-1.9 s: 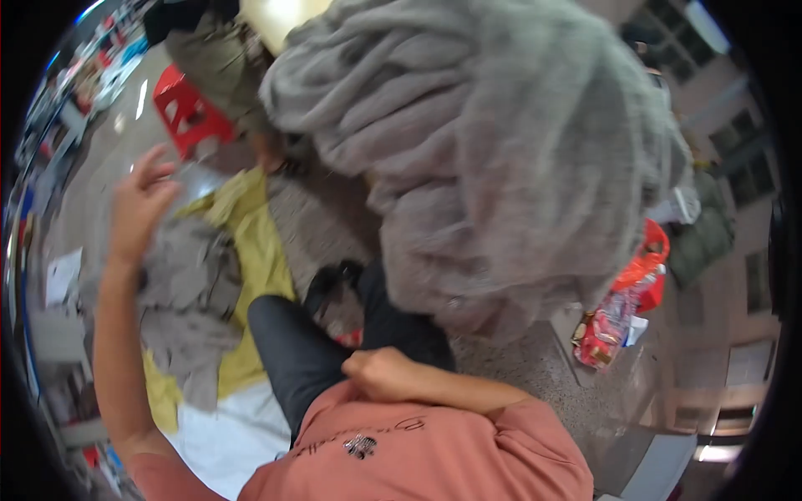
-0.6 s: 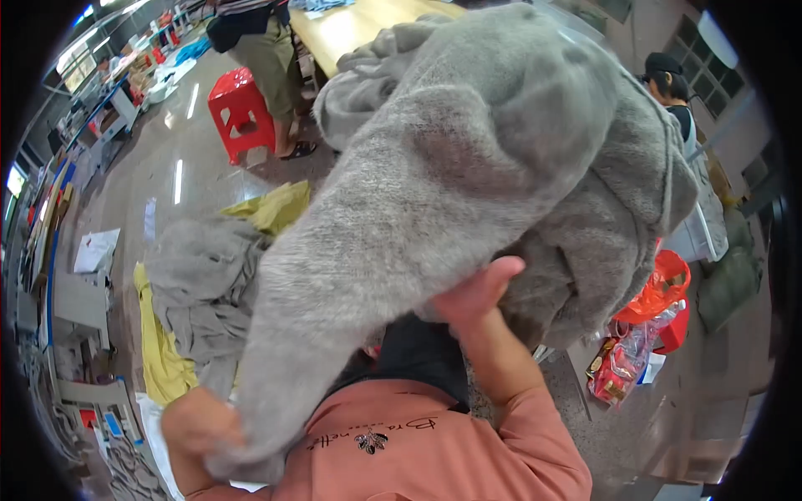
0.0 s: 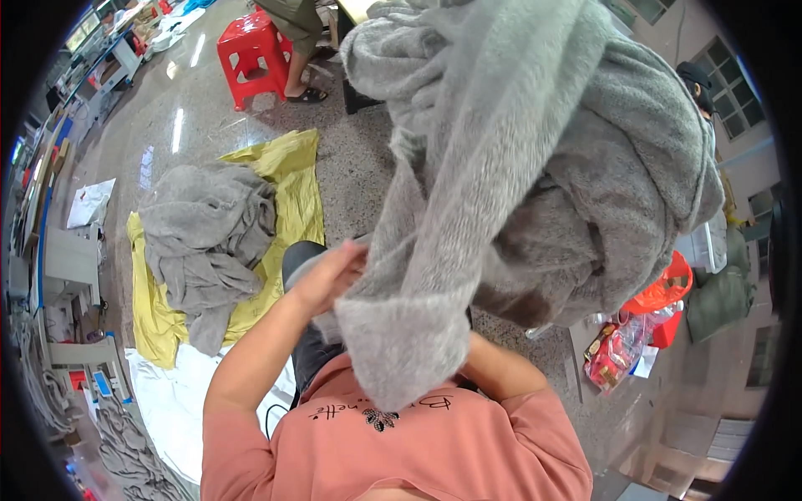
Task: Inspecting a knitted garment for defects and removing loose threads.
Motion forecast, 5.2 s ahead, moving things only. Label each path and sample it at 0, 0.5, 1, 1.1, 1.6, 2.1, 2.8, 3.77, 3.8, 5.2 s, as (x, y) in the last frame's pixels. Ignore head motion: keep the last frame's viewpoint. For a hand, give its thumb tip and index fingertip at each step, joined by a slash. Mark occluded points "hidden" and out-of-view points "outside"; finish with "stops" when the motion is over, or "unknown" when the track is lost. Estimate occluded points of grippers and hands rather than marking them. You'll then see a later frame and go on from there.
gray fuzzy knitted sweater: (470, 188) (409, 178) (373, 250) (370, 277) (363, 312) (366, 309) (362, 277) (386, 300) (388, 309) (377, 315)
left hand: (359, 250)/(378, 252) (274, 332)/(278, 298) (248, 377)/(256, 364) (205, 352)/(203, 335) (271, 356)/(275, 323) (347, 295)/(340, 281) (351, 361)/(365, 338) (378, 301)/(380, 276) (382, 303)/(387, 278) (409, 362)/(406, 354)
right hand: (412, 309)/(370, 293) (502, 262)/(429, 248) (446, 239)/(427, 198) (515, 288)/(488, 231) (446, 310)/(444, 270) (406, 349)/(400, 338) (422, 273)/(399, 293) (507, 328)/(487, 288) (513, 310)/(495, 267) (464, 279)/(459, 275)

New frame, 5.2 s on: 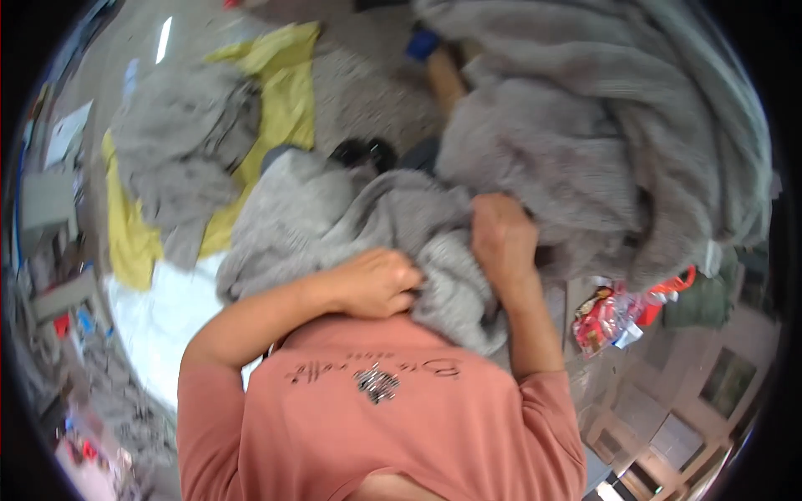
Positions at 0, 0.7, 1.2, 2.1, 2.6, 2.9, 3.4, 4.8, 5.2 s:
gray fuzzy knitted sweater: (370, 238) (470, 266) (358, 212) (239, 238) (338, 239) (331, 217) (335, 204) stops
left hand: (405, 303)/(401, 291) (386, 180)/(394, 177) (454, 229)/(479, 201) (48, 212)/(41, 199) (346, 234)/(355, 219) (366, 265)/(381, 260) (382, 244)/(385, 235) (371, 231)/(377, 226) (367, 236)/(367, 236)
right hand: (484, 212)/(479, 207) (640, 349)/(659, 342) (517, 251)/(516, 225) (527, 268)/(512, 248) (551, 229)/(561, 212) (431, 244)/(433, 205) (401, 224)/(391, 225) (385, 269)/(370, 260) (391, 244)/(380, 237)

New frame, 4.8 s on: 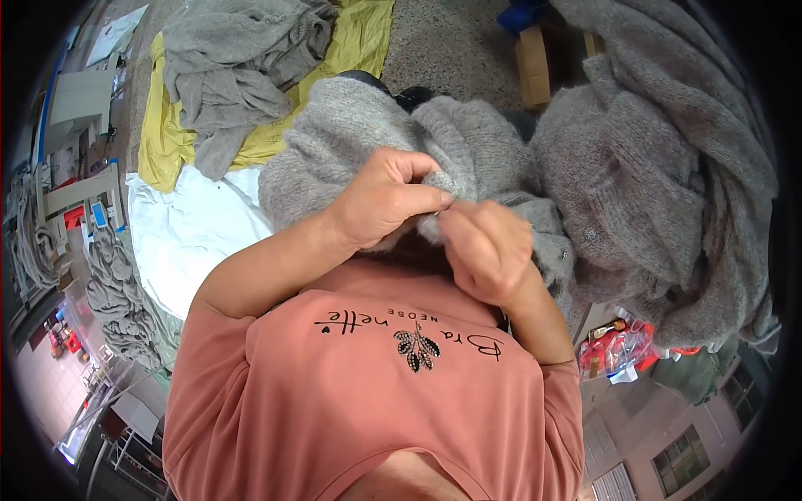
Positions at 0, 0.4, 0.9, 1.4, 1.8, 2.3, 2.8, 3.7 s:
left hand: (444, 193)/(451, 189) (437, 197)/(437, 196) (423, 189)/(430, 182) (430, 172)/(431, 167) (390, 178)/(387, 171) (418, 213)/(424, 208) (421, 205)/(423, 204) (423, 193)/(428, 195)
right hand: (446, 238)/(437, 225) (459, 213)/(453, 202) (450, 200)/(446, 186) (470, 187)/(468, 170) (512, 165)/(508, 157) (441, 216)/(450, 163) (444, 189)/(441, 190) (447, 183)/(442, 182)

